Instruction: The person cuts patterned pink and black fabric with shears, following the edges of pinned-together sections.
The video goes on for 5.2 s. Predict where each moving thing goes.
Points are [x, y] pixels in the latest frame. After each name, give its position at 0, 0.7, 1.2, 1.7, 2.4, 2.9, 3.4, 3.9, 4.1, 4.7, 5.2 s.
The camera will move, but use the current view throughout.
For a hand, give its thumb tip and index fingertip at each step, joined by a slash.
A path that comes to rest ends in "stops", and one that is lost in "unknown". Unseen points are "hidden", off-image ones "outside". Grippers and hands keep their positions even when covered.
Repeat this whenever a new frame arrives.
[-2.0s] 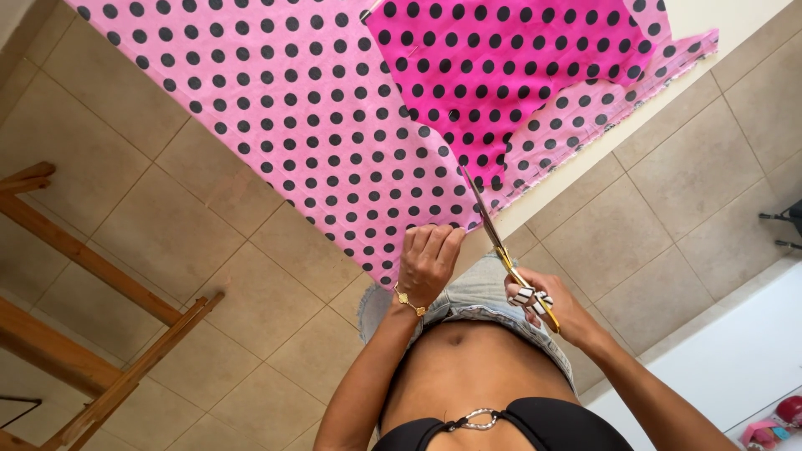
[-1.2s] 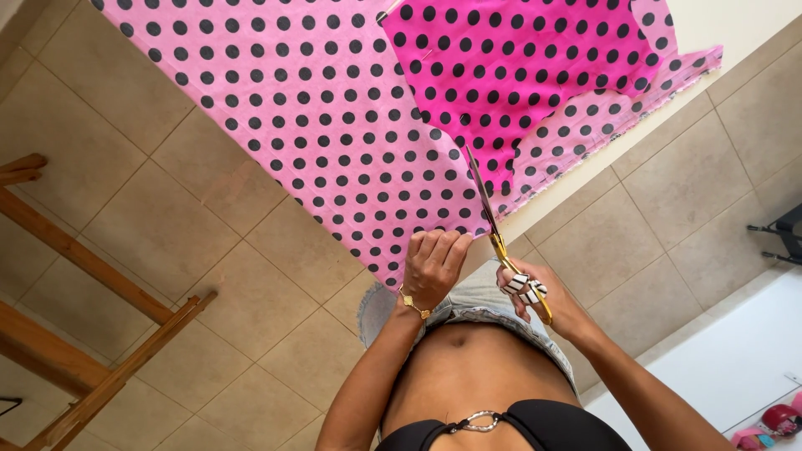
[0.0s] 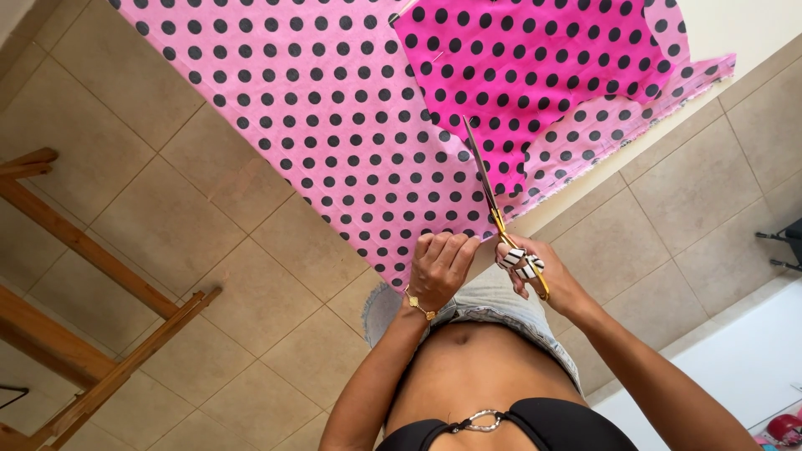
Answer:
gold-handled fabric shears: [497, 219] [493, 210] [493, 208] [496, 193] [498, 177] [499, 170] [502, 160] [500, 148] [500, 148] [490, 140] [566, 167]
large light-pink polka-dot fabric: [321, 110] [323, 109] [320, 108] [323, 108] [327, 111] [333, 117] [338, 119] [340, 120] [341, 120] [340, 120] [319, 97]
left hand: [474, 243]/[478, 239] [472, 244]/[477, 241] [473, 244]/[475, 241] [473, 245]/[477, 242] [474, 243]/[476, 242] [471, 245]/[475, 241] [471, 245]/[476, 241] [471, 240]/[477, 240] [471, 240]/[477, 240] [471, 238]/[478, 240] [444, 232]/[447, 231]
right hand: [500, 253]/[504, 266] [497, 242]/[493, 255] [494, 244]/[502, 257] [506, 230]/[508, 241] [506, 211]/[523, 224] [513, 205]/[530, 216] [530, 198]/[536, 200] [539, 182]/[533, 187] [532, 182]/[546, 182] [504, 175]/[538, 175] [588, 195]/[579, 193]

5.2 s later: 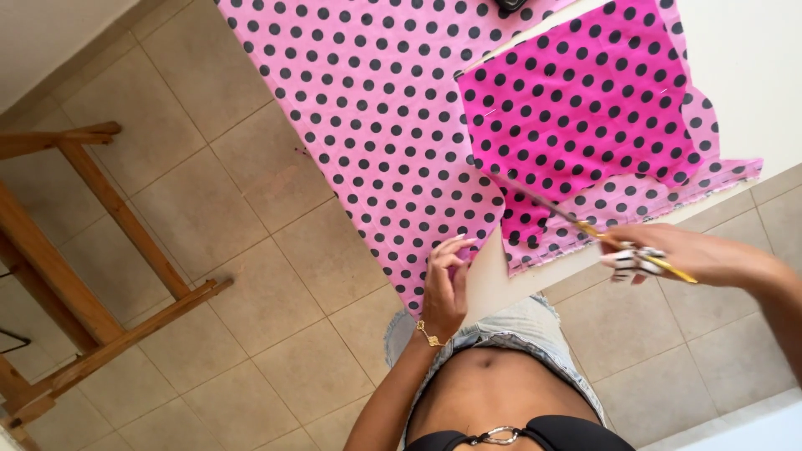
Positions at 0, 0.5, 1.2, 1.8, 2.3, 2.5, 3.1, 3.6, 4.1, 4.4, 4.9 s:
gold-handled fabric shears: [586, 228] [636, 103] [645, 101] [477, 291] [481, 251] [481, 235] [485, 235] [488, 230] [487, 232] [483, 222] [483, 208]
large light-pink polka-dot fabric: [376, 125] [371, 71] [353, 34] [345, 16] [344, 28] [346, 28] [352, 32] [351, 39] [350, 44] stops
left hand: [463, 266]/[465, 265] [414, 257]/[407, 248] [436, 239]/[434, 218] [425, 233]/[418, 202] [433, 238]/[429, 218] [433, 238]/[429, 220] [434, 231]/[428, 224] [435, 230]/[428, 224] [432, 230]/[425, 228] stops
right hand: [603, 257]/[596, 255] [629, 137]/[661, 111] [633, 143]/[668, 108] [465, 316]/[462, 325] [466, 277]/[465, 291] [466, 263]/[468, 279] [470, 261]/[483, 279] [474, 254]/[488, 273] [470, 258]/[476, 268] [469, 242]/[474, 265] [467, 227]/[475, 250]

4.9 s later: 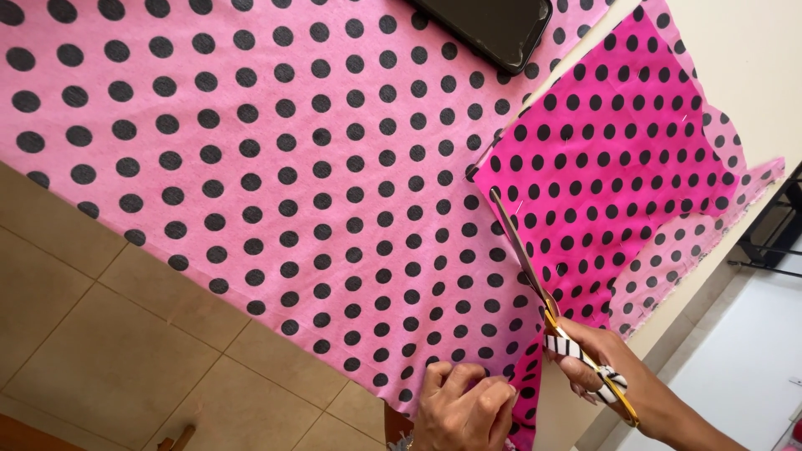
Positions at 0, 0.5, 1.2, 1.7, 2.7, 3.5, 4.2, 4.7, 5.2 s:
gold-handled fabric shears: [550, 317] [552, 314] [547, 289] [543, 269] [545, 246] [539, 235] [721, 354] outside outside
pinned hot-pink polka-dot fabric piece: [609, 179] [609, 179] [609, 179] [609, 179] [609, 179] [609, 179] [609, 179] [609, 179] [595, 164]
large light-pink polka-dot fabric: [298, 163] [292, 167] [271, 180] [264, 194] [185, 230] [253, 211] [347, 58] [477, 75] [477, 75]
left hand: [511, 385]/[507, 391] [510, 386]/[507, 392] [497, 384]/[506, 393] [492, 392]/[506, 395] outside/[506, 401] [499, 396]/[508, 393] [445, 368]/[444, 361] [601, 303]/[598, 277] [712, 110]/[711, 55]
right hand: [555, 360]/[558, 371] [556, 355]/[568, 371] [552, 332]/[580, 358] [545, 313]/[567, 336] [553, 292]/[579, 313] [556, 275]/[572, 306] [719, 380]/[670, 392] outside/[768, 357] outside/[789, 299]

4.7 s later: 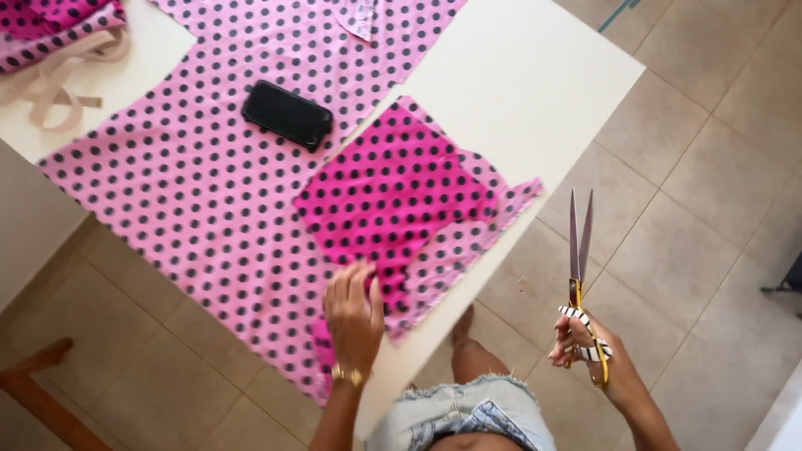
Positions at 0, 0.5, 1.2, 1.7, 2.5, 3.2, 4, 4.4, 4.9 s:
gold-handled fabric shears: [575, 292] [719, 276] [702, 149] [661, 7] [629, 30] [634, 3] [615, 35] [588, 64] [578, 73]
pinned hot-pink polka-dot fabric piece: [399, 200] [404, 197] [502, 123] [447, 125] [459, 94] [459, 94] [459, 94] [456, 101] [458, 104]
left hand: [377, 280]/[372, 262] [481, 154]/[449, 123] [557, 161]/[578, 121] [501, 84]/[467, 63] [528, 170]/[515, 167] [567, 119]/[562, 123] [560, 101]/[567, 103] stops
right hand: [574, 316]/[559, 333] [714, 292]/[687, 310] [694, 168]/[686, 189] [680, 33]/[690, 49] [657, 37]/[678, 28] outside [647, 20]/outside [617, 53]/[626, 32] [603, 64]/[611, 38]

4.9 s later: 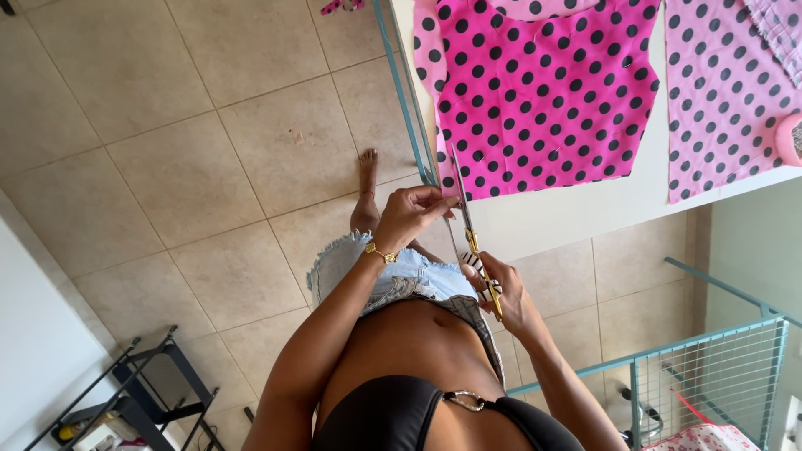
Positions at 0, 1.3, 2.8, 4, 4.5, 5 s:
gold-handled fabric shears: [471, 239] [465, 226] [467, 208] [464, 183] [462, 170] [459, 157]
left hand: [455, 203]/[455, 210] [451, 200]/[446, 209] [444, 167]/[444, 171] stops
right hand: [466, 262]/[481, 284] [457, 252]/[461, 273] [468, 232]/[470, 255] [465, 210]/[469, 236] [464, 194]/[465, 223] [458, 180]/[462, 209]

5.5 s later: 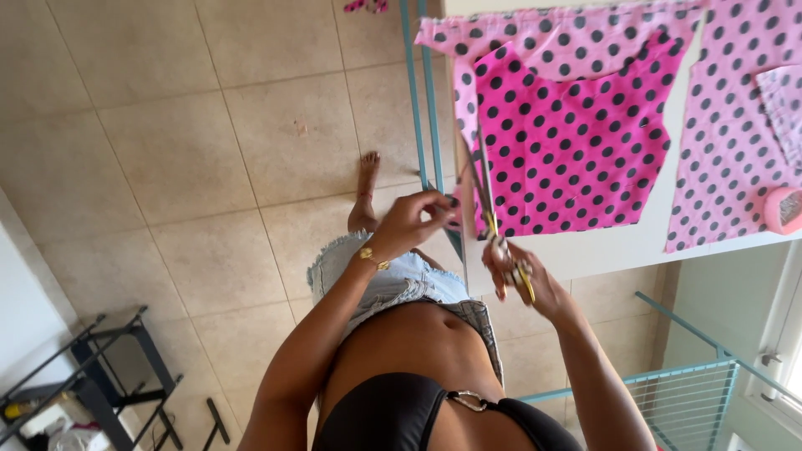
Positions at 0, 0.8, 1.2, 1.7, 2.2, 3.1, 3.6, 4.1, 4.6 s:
gold-handled fabric shears: [491, 225] [542, 190] [540, 205] [504, 254] [551, 204] [456, 196] [443, 209] [460, 195] [454, 210]
pinned hot-pink polka-dot fabric piece: [571, 140] [584, 134] [582, 132] [607, 97] [607, 111] [598, 103] stops
left hand: [456, 212]/[455, 210] [447, 153]/[446, 146] [475, 120]/[448, 122] [487, 77]/[458, 92] [486, 90]/[480, 66] [488, 124]/[460, 134] [484, 125]/[455, 129] [484, 129]/[448, 131] [481, 129]/[448, 130]
right hand: [492, 248]/[488, 269] [533, 212]/[558, 198] [508, 215]/[556, 188] [482, 257]/[489, 245] [515, 228]/[535, 218] [453, 202]/[428, 222] [432, 222]/[418, 238] [456, 205]/[439, 230] [445, 225]/[441, 247]

